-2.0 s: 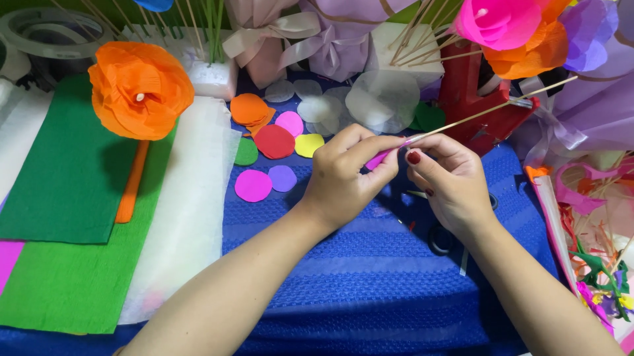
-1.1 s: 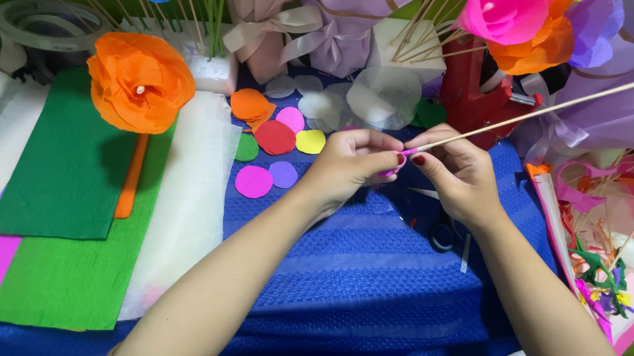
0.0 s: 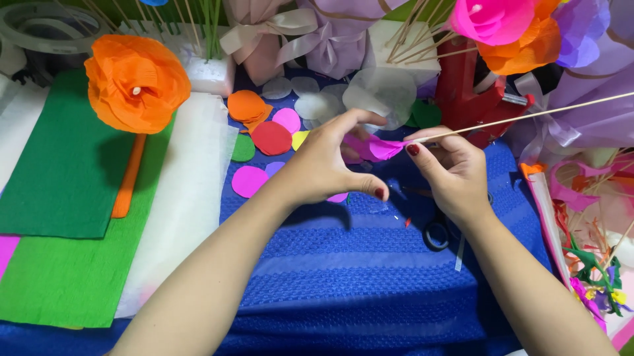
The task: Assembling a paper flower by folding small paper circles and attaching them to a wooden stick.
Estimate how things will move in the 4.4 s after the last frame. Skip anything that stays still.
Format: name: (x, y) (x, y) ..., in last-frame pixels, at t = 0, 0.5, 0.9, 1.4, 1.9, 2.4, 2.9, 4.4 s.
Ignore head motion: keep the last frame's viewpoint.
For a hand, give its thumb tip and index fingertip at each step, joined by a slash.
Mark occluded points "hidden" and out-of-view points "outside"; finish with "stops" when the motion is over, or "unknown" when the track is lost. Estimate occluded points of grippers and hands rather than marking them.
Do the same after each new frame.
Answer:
wooden stick with pink paper flower: (497, 123) (490, 125) (489, 114) (482, 125) (481, 119) (494, 123) (498, 117) (501, 199)
left hand: (393, 198)/(386, 119) (385, 154)/(383, 148) (383, 157)/(382, 153) (389, 168)/(387, 152) (392, 166)/(392, 165) (391, 150)/(393, 156) (394, 143)/(391, 130) (403, 158)/(397, 149)
right hand: (412, 145)/(408, 138) (396, 153)/(393, 145) (395, 157)/(390, 146) (396, 161)/(392, 152) (399, 163)/(395, 153) (409, 153)/(407, 151) (429, 140)/(426, 141) (416, 162)/(425, 166)

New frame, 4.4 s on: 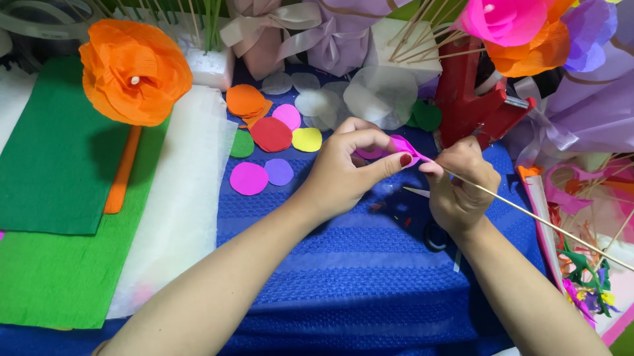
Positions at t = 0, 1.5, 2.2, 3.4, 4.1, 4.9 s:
wooden stick with pink paper flower: (505, 201) (504, 167) (510, 160) (493, 157) (467, 140) (453, 141)
magenta paper circle: (341, 195) (341, 195) (335, 186) (383, 155) (393, 147) (386, 158)
left hand: (408, 158)/(401, 148) (372, 143)/(382, 129) (348, 210)/(348, 148) (398, 157)/(401, 145) (389, 132)/(403, 126) (413, 181)/(409, 167)
right hand: (421, 162)/(428, 166) (452, 140)/(434, 137) (458, 131)/(440, 135) (462, 146)/(435, 137) (456, 135)/(434, 126) (433, 146)/(416, 147)

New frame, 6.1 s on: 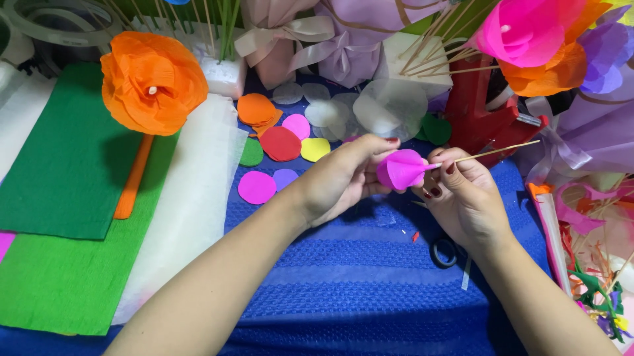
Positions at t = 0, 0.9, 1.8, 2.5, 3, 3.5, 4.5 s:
wooden stick with pink paper flower: (461, 159) (465, 155) (463, 163) (501, 161) (509, 144) (525, 155) (519, 130)
magenta paper circle: (399, 170) (406, 165) (391, 190) (386, 174) (383, 165) (382, 169) (378, 159)
small piece of clear tape: hidden hidden hidden hidden hidden (535, 106) (522, 130)
left hand: (407, 143)/(416, 163) (400, 145)/(421, 155) (408, 166)/(419, 180) (403, 183)/(412, 172) (399, 178)/(403, 162) (399, 181)/(403, 172) (397, 171)/(399, 158)
right hand: (447, 159)/(434, 160) (449, 160)/(436, 159) (436, 173)/(428, 175) (434, 173)/(428, 172) (419, 176)/(432, 144) (536, 109)/(524, 111) (518, 129)/(515, 142)

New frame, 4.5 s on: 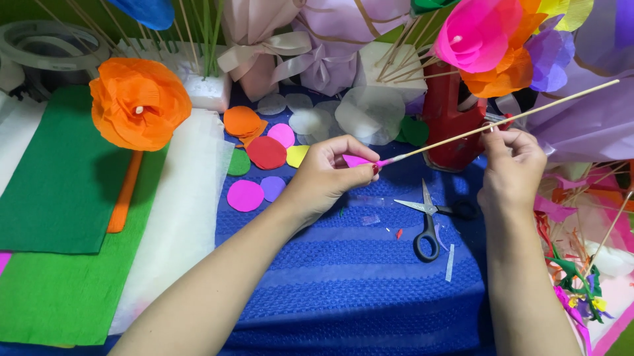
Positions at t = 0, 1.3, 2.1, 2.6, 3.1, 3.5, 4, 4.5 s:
wooden stick with pink paper flower: (481, 129) (481, 151) (488, 156) (472, 163) (492, 155) (488, 127) (502, 127) (497, 162)
magenta paper circle: (358, 162) (360, 176) (374, 185) (375, 183) (376, 181) (371, 173) (382, 191) (392, 175)
small piece of clear tape: (492, 128) (400, 182) (401, 173) (402, 171) (404, 170) (398, 170) (411, 180) (415, 177)
left hand: (376, 172)/(377, 160) (390, 170)/(379, 173) (396, 176)/(386, 183) (409, 189)/(399, 196) (403, 178)/(389, 180) (396, 178)/(389, 165) (398, 189)/(400, 180) (397, 173)/(397, 159)
right hand: (489, 127)/(487, 139) (403, 187)/(405, 185) (401, 177)/(401, 176) (405, 177)/(408, 190) (404, 175)/(403, 170) (401, 169)/(403, 164) (413, 175)/(412, 165) (415, 178)/(418, 169)

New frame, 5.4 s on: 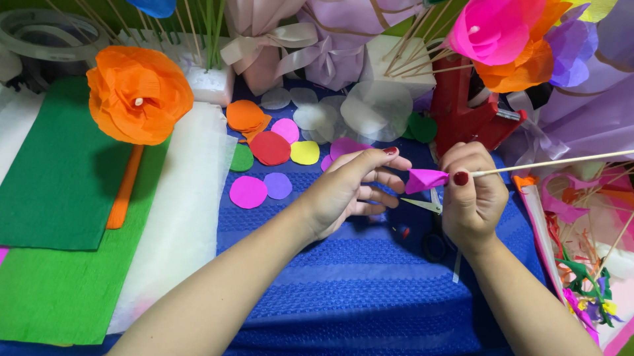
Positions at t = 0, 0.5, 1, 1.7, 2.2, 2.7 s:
wooden stick with pink paper flower: (520, 167) (517, 193) (507, 205) (507, 205) (504, 213) (501, 200)
magenta paper circle: (423, 180) (417, 173) (398, 164) (404, 159) (395, 161) (390, 150)
left hand: (396, 153)/(408, 167) (393, 154)/(398, 160) (411, 176)/(400, 166) (418, 180)/(406, 160) (405, 170)/(395, 128) (398, 159)/(381, 122)
right hand: (459, 169)/(445, 184) (450, 169)/(432, 200) (424, 176)/(407, 185) (422, 168)/(410, 168) (416, 171)/(401, 167) (425, 167)/(431, 163)

